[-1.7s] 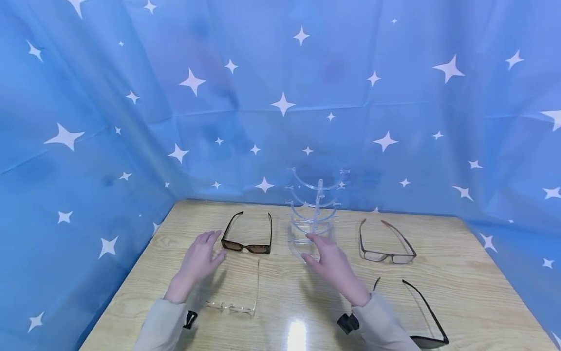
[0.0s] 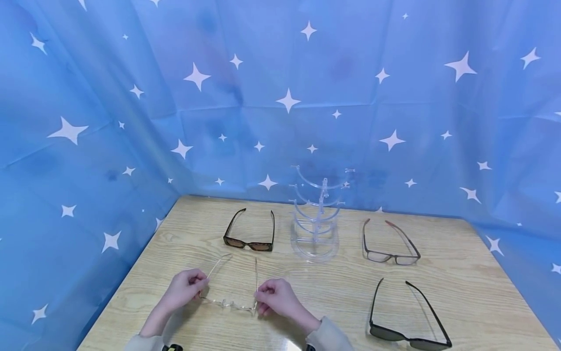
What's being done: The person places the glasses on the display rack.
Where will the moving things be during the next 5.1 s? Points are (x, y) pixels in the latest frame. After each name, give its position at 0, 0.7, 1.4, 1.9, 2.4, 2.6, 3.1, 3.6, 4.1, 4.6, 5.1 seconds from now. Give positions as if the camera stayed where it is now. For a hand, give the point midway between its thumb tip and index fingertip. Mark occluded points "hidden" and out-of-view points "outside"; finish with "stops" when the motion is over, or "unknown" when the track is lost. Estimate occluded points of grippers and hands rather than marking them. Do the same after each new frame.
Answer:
clear glasses with thin gold frame: (229, 304) (238, 305) (260, 302) (278, 300) (290, 295) (297, 293) (306, 286) (314, 274) (316, 258) (316, 244) (316, 239)
left hand: (214, 283) (222, 286) (240, 285) (256, 280) (270, 277) (275, 276) (286, 270) (295, 259) (298, 245) (300, 235) (299, 227)
right hand: (261, 298) (272, 297) (294, 293) (312, 291) (327, 285) (332, 285) (342, 277) (349, 267) (350, 252) (351, 240) (349, 230)

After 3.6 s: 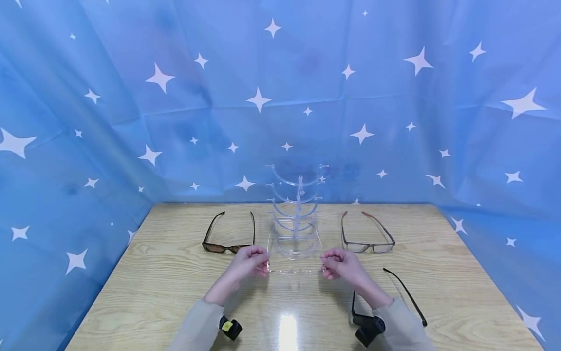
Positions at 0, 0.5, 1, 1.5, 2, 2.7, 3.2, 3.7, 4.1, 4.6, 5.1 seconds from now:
clear glasses with thin gold frame: (295, 271) (297, 255) (297, 241) (296, 236) stops
left hand: (276, 258) (279, 244) (281, 234) (279, 226) (279, 226) (278, 226) (278, 228) (278, 229) (276, 228) (271, 232) (260, 240)
right hand: (329, 260) (330, 245) (330, 233) (327, 224) (327, 224) (326, 226) (326, 227) (326, 226) (329, 226) (327, 230) (313, 238)

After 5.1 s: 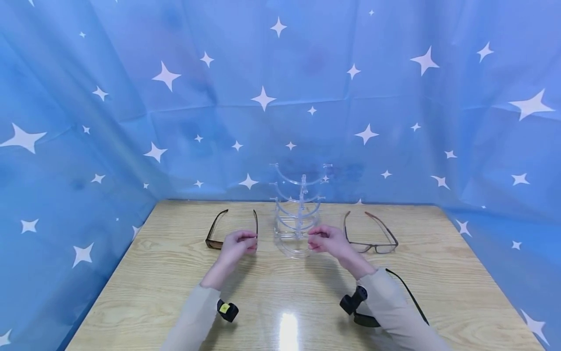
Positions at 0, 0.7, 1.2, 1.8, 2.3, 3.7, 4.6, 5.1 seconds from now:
brown rectangular sunglasses: (228, 245) (228, 245) (228, 245) (228, 245) (228, 245) (224, 253) (230, 271) (247, 279)
left hand: (262, 238) (233, 249) (217, 250) (205, 235) (210, 229) (206, 239) (209, 256) (224, 260)
right hand: (315, 237) (291, 244) (277, 242) (268, 239) (262, 237) (257, 240) (266, 253) (284, 260)

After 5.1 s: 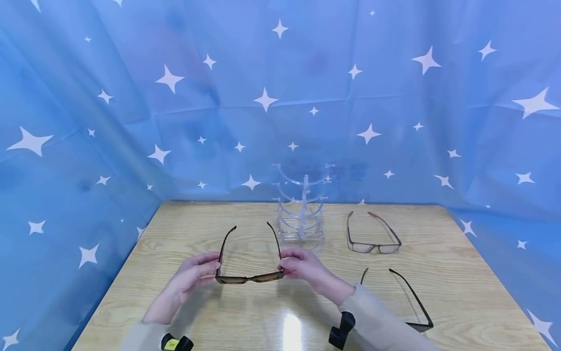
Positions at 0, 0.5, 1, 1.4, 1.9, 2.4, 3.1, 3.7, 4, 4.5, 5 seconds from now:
brown rectangular sunglasses: (250, 279) (268, 279) (284, 275) (294, 269) (300, 254) (302, 237) (304, 219) stops
left hand: (227, 260) (242, 258) (259, 253) (270, 246) (276, 234) (279, 221) (281, 206) (281, 206) (282, 207) stops
right hand: (287, 261) (307, 260) (324, 258) (333, 253) (339, 240) (338, 223) (337, 208) stops

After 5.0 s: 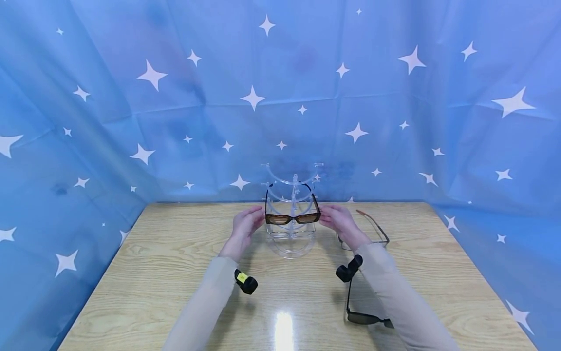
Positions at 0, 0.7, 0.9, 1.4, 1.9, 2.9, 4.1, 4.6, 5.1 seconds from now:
black sunglasses: (382, 321) (382, 321) (382, 321) (382, 321) (382, 321) (382, 321) (384, 321) (380, 320) (370, 313)
left hand: (269, 210) (269, 227) (273, 234) (292, 252) (321, 269) (351, 292) (360, 297) (356, 294) (345, 287)
right hand: (328, 208) (334, 223) (337, 230) (351, 252) (366, 268) (407, 285) (419, 305) (416, 302) (408, 292)

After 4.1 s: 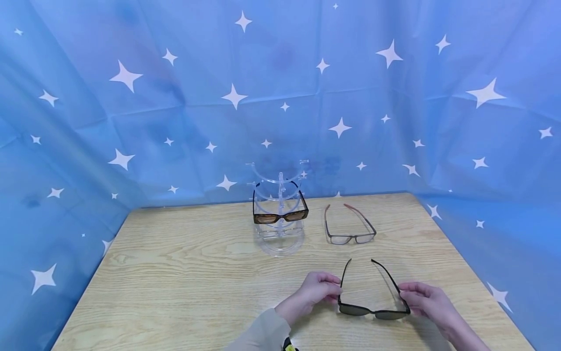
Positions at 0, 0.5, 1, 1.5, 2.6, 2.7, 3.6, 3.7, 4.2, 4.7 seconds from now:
black sunglasses: (373, 312) (370, 311) (360, 305) (346, 299) (310, 289) (306, 288) (292, 265) (292, 261) (288, 239) (285, 220)
left hand: (350, 289) (346, 287) (335, 281) (320, 276) (283, 270) (280, 268) (267, 247) (266, 244) (262, 225) (260, 208)
right hand: (406, 293) (404, 290) (395, 282) (380, 275) (344, 261) (342, 259) (329, 238) (328, 234) (322, 213) (316, 194)

